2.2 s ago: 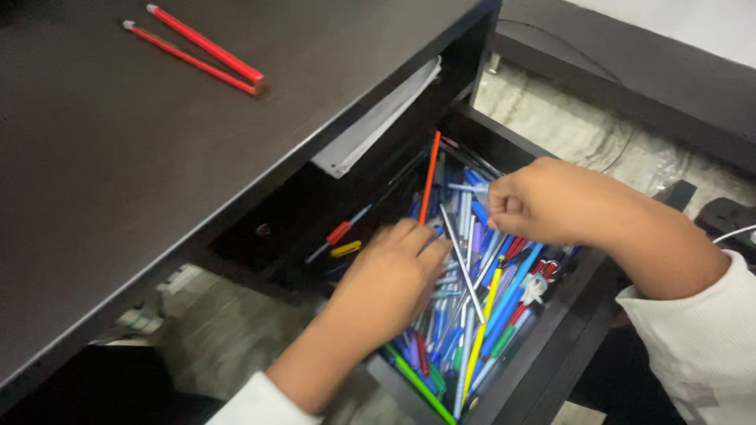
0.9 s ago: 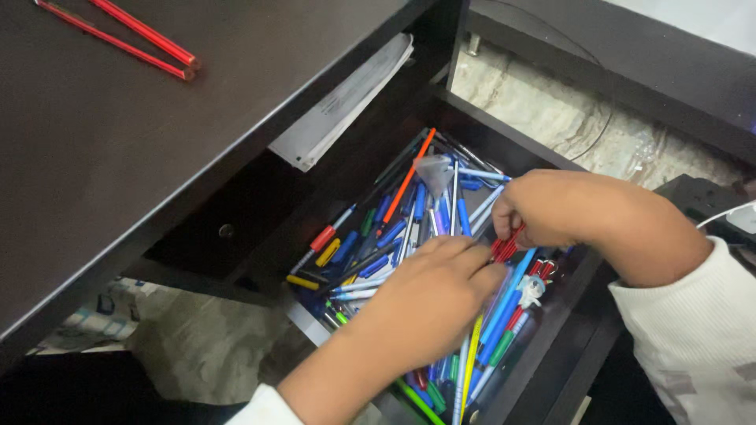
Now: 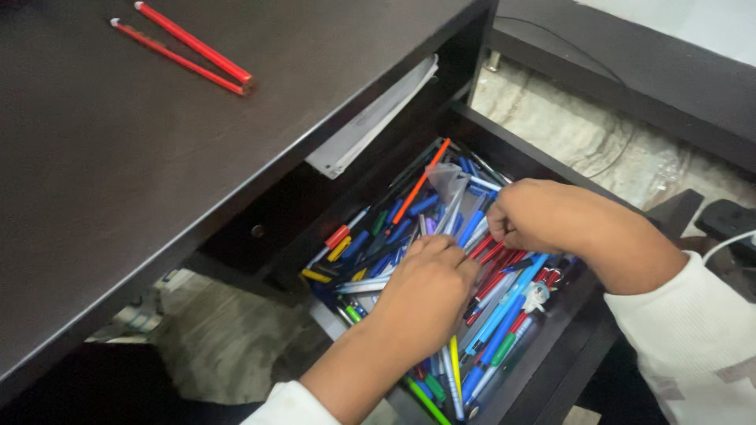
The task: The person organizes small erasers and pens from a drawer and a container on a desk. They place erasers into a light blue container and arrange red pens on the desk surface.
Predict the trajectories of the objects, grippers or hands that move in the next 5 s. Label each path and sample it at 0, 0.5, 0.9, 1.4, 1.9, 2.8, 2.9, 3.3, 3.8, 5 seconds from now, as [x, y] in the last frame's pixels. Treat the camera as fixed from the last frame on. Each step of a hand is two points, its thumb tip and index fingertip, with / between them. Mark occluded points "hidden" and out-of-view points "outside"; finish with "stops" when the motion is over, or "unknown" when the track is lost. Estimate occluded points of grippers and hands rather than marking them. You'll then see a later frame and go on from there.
red pencil with black end: [482, 246] [483, 228] [490, 180] [330, 20] outside [199, 56] stops
red pencil with black end: hidden hidden hidden hidden hidden hidden hidden hidden [493, 246] [463, 130]
left hand: [461, 299]/[468, 283] [450, 274]/[460, 249] [426, 256]/[431, 205] [219, 119]/[96, 61] [231, 129]/[147, 80] [184, 129]/[85, 12] [287, 166]/[246, 91] [491, 273]/[493, 266] [466, 290]/[466, 283] [351, 155]/[327, 72]
right hand: [507, 245]/[505, 240] [489, 225]/[478, 214] [564, 157]/[530, 146] [414, 74]/[424, 48] [280, 27]/[288, 5] [414, 81]/[408, 77] [445, 126]/[447, 121] [521, 241]/[512, 241] [518, 245]/[508, 234] [543, 168]/[535, 159]

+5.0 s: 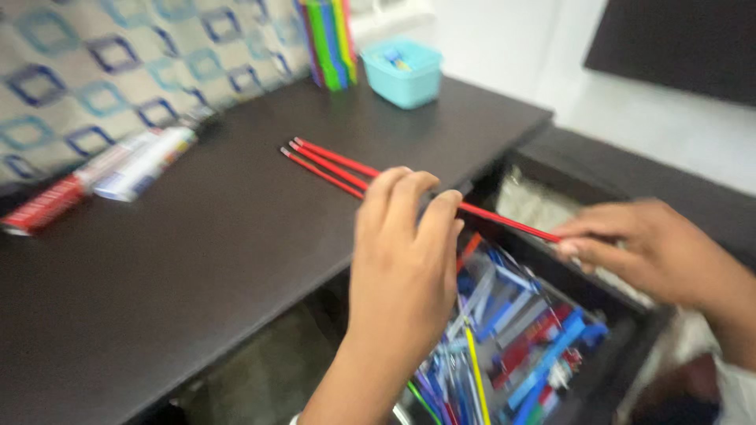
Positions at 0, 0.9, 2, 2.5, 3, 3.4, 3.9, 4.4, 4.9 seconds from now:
red pencil with black end: [502, 221] [361, 127] [344, 165] [337, 174] stops
red pencil with black end: hidden hidden hidden hidden [543, 325] [538, 323] [525, 240] [466, 172] [338, 153]
left hand: [456, 231]/[453, 197] [360, 214]/[318, 186] [369, 221]/[331, 185] [509, 280]/[503, 266] [511, 356]/[512, 352] [511, 328]/[508, 318] [455, 253]/[458, 238] [298, 152]/[281, 128] [284, 178]/[290, 142]
right hand: [562, 250]/[557, 245] [385, 150]/[395, 144] [378, 189]/[363, 173] [502, 247]/[497, 231] [565, 311]/[550, 312] [559, 325]/[551, 316] [546, 255]/[534, 256] [520, 212]/[504, 207] [360, 167]/[364, 155]

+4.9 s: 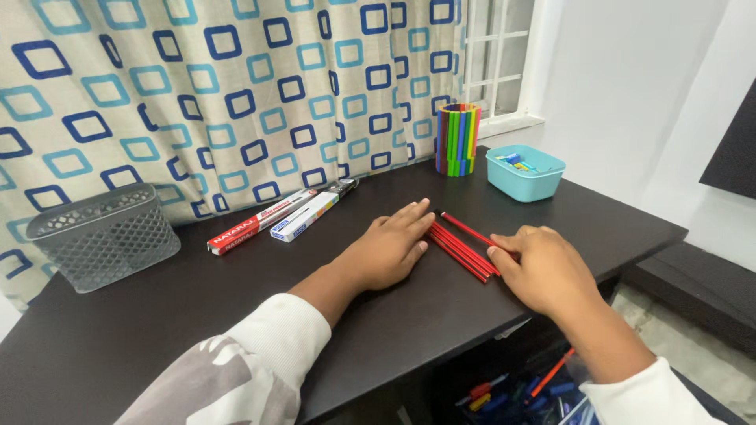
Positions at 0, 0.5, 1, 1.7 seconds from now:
red pencil with black end: [472, 233] [461, 249] stops
left hand: [421, 246]/[429, 216] [439, 253]/[447, 231] stops
right hand: [496, 249]/[496, 238] [494, 279]/[479, 259] [483, 280]/[485, 266] [476, 284]/[485, 268]

